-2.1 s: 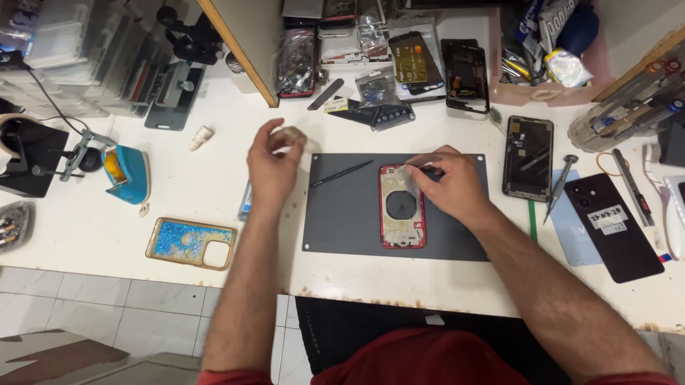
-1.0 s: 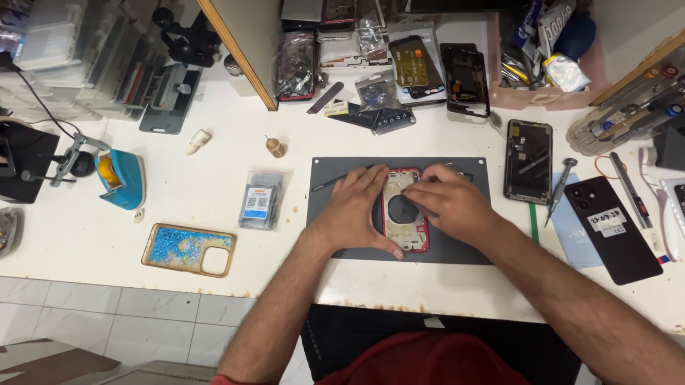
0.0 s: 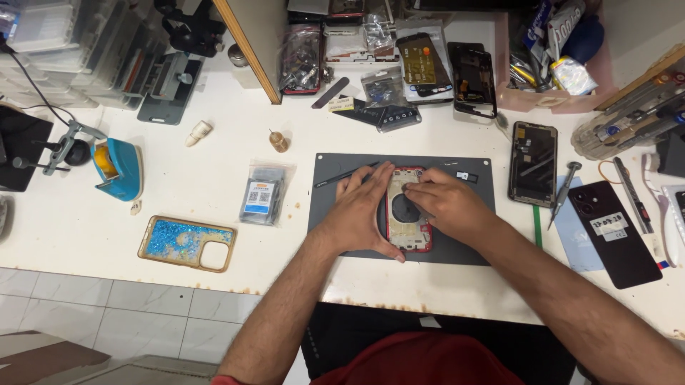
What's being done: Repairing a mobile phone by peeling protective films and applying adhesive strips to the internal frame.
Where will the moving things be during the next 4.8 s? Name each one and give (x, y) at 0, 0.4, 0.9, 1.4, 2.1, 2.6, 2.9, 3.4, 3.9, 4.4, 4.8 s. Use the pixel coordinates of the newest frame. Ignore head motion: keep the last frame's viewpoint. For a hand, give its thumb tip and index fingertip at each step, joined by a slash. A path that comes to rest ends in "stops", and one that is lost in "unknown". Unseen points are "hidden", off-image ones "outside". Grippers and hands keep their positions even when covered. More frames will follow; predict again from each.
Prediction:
flat metal pry tool: (409, 189) (408, 193) (406, 191) (406, 189) (409, 185) (408, 186) (407, 185) (405, 184) (408, 183) (430, 186) (431, 184)
right hand: (419, 203)/(407, 195) (417, 202)/(407, 196) (417, 202)/(407, 197) (424, 206)/(404, 193) (423, 201)/(409, 192) (421, 201)/(407, 191) (419, 198)/(407, 192) (418, 195)/(407, 190) (418, 192)/(407, 189) (418, 193)/(412, 182) (421, 193)/(419, 181)

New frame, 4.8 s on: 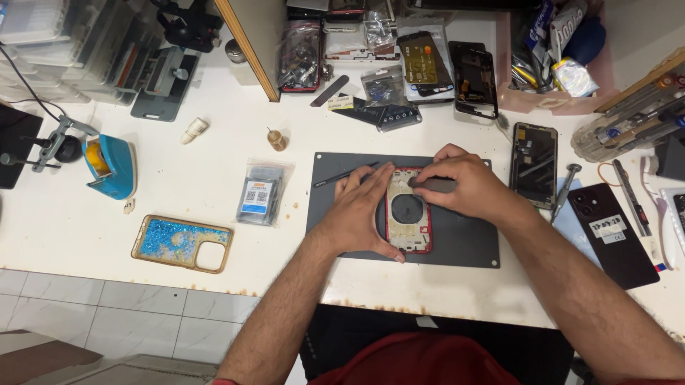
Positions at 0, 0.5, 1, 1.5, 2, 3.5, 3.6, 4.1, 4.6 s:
flat metal pry tool: (432, 185) (433, 182) (431, 179) (436, 167) (433, 159) (428, 167) stops
right hand: (422, 194)/(420, 181) (419, 193)/(416, 182) (418, 191)/(414, 179) (432, 173)/(429, 152) (428, 161)/(425, 157) (426, 168)/(419, 165) (425, 169)/(419, 165) (425, 166)/(419, 163) (426, 163)/(419, 159)

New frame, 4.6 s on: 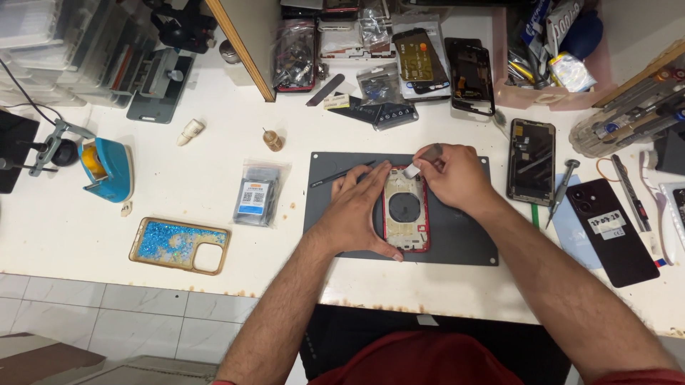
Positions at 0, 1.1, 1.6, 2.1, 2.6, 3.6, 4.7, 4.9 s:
right hand: (423, 161)/(416, 157) (416, 163)/(410, 159) (419, 162)/(413, 157) (415, 166)/(410, 161) (416, 169)/(409, 164) (415, 170)/(409, 163) (413, 170)/(405, 164) (412, 173)/(404, 168)

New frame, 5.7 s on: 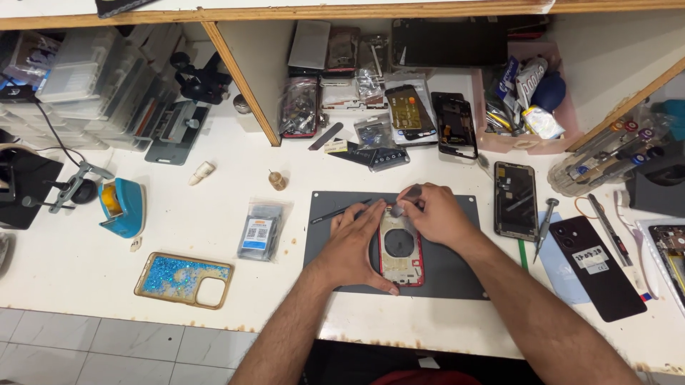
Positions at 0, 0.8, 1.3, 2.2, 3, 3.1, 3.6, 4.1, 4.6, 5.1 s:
small amber needle-tip bottle: (277, 181) (277, 181) (277, 181) (277, 181) (277, 181) (274, 182) (288, 176) (365, 204) (366, 207) (366, 212)
left hand: (398, 300)/(383, 205) (398, 298)/(382, 205) (397, 297)/(382, 206) (397, 298)/(383, 205) (286, 182)/(251, 167) (289, 183)/(256, 171) (296, 174)/(285, 167) (370, 212)/(367, 181) (370, 217)/(365, 196) (370, 219)/(368, 197)

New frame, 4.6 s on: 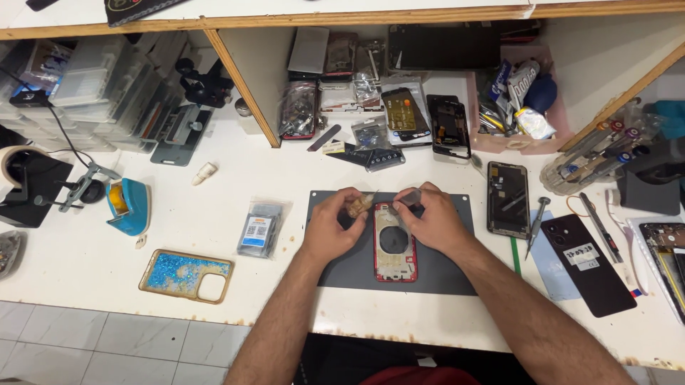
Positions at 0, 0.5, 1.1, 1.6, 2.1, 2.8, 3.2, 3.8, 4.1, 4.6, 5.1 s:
small amber needle-tip bottle: (360, 205) (360, 210) (361, 218) (360, 217) (336, 190) (302, 183) stops
black spudger stick: (335, 209) (335, 209) (335, 209) (335, 209) (335, 209) (335, 209) (335, 209) (335, 209) (335, 209) (333, 195) (326, 199)
left hand: (365, 215)/(359, 195) (365, 217)/(362, 195) (367, 221)/(365, 210) (366, 219)/(364, 209) (343, 196)/(334, 189) (308, 189)/(293, 164) (357, 221)/(345, 178) (391, 290)/(375, 198) (391, 288)/(375, 200) (391, 271)/(376, 194) (387, 293)/(373, 203)

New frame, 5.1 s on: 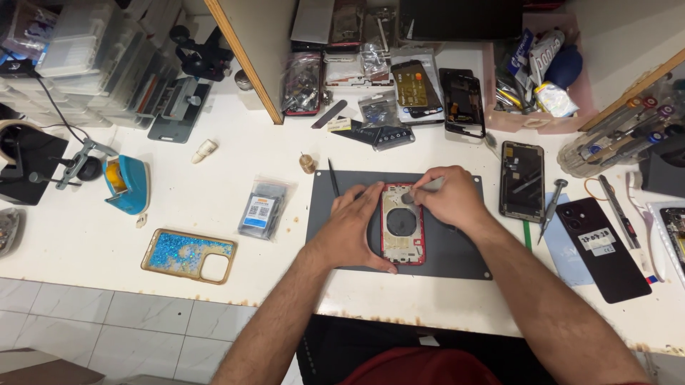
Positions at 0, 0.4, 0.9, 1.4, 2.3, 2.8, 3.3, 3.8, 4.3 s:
flat metal pry tool: (424, 190) (422, 192) (418, 191) (420, 187) (415, 186) (414, 186) (413, 186) (415, 174) (411, 178)
right hand: (419, 194)/(414, 188) (413, 197)/(410, 194) (416, 197)/(411, 191) (416, 191)/(412, 186) (409, 190)/(404, 185) (410, 190)/(404, 187) (409, 191)/(404, 187) (400, 183)/(400, 172) (405, 194)/(405, 176)

